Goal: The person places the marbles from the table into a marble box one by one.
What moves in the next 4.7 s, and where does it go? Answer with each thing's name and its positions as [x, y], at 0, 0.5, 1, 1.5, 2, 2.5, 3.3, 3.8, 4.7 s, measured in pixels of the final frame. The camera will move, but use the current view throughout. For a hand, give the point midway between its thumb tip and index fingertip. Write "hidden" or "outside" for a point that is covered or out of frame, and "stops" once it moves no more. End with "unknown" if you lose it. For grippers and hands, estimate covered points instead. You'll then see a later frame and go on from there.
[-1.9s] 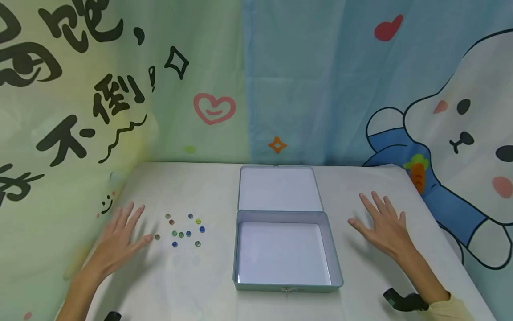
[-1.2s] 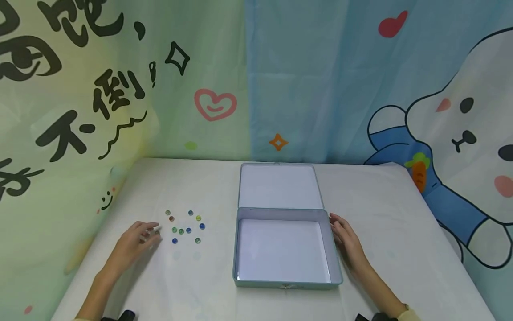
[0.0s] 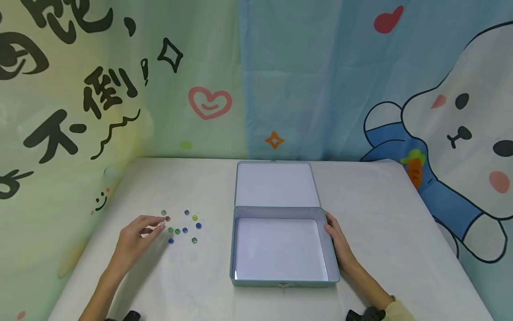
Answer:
clear brownish marble: [163, 222] [177, 220] [216, 219] [262, 220] hidden hidden [315, 251] stops
left hand: [172, 223] [187, 220] [224, 221] [268, 222] [304, 237] [316, 243] [319, 246] [260, 190] [178, 222]

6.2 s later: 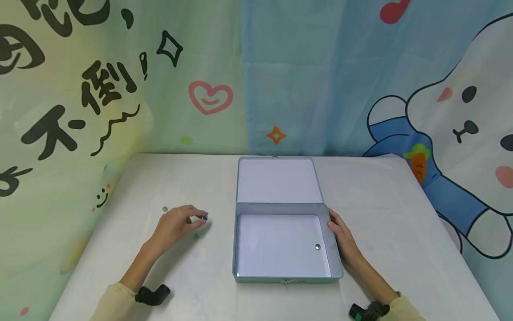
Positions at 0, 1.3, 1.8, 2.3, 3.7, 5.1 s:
dark blue marble: [204, 218] [249, 221] [281, 215] [316, 221] [312, 231] [313, 229]
left hand: [214, 218] [255, 223] [286, 217] [320, 221] [317, 233] [173, 218]

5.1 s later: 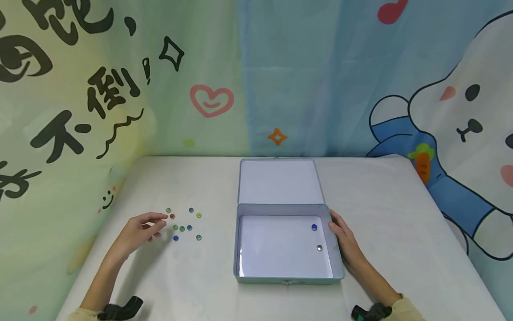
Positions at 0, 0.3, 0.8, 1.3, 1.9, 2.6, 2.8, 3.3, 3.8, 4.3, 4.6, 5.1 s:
green marble: [176, 227] [176, 227] [176, 227] [176, 226] [171, 223] [183, 218] [191, 219] [211, 223] [227, 224] [250, 219] [271, 219] [299, 229]
left hand: [176, 218] [180, 223] [182, 225] [184, 226] [181, 222] [191, 218] [198, 219] [217, 222] [233, 224] [256, 220] [276, 220] [303, 229]

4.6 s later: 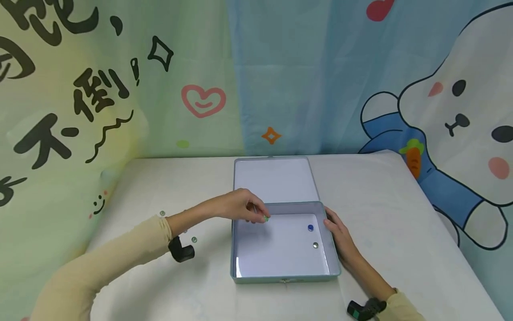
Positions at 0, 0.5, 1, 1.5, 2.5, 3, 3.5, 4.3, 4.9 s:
green marble: [266, 218] [294, 227] hidden hidden [308, 231] stops
left hand: [271, 220] [298, 227] [306, 238] [308, 242] [261, 205] [212, 205] [176, 213] [175, 216] [178, 219]

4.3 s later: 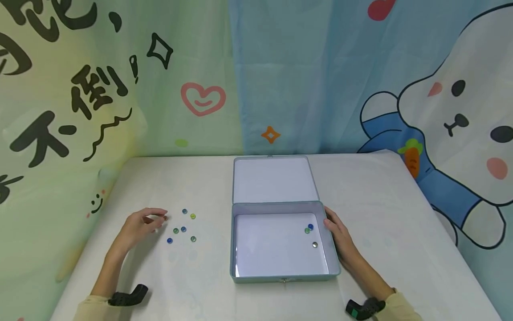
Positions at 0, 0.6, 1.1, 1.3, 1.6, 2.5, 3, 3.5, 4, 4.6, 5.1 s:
orange-red marble: hidden [167, 219] [166, 220] [163, 218] [166, 214] [199, 213] [225, 216] [262, 212] [290, 219] hidden hidden
left hand: [174, 215] [177, 219] [176, 220] [174, 217] [176, 214] [205, 214] [232, 217] [268, 215] [294, 221] [315, 231] [313, 237]

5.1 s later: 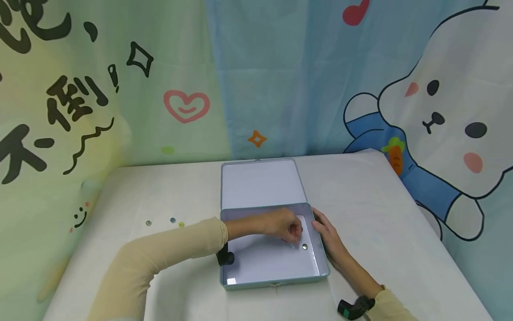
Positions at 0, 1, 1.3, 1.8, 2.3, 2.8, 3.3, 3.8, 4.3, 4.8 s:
left hand: [302, 238] [297, 238] [273, 219] [169, 213] [154, 233] [161, 237] [168, 245] [168, 249] [168, 250] [173, 250]

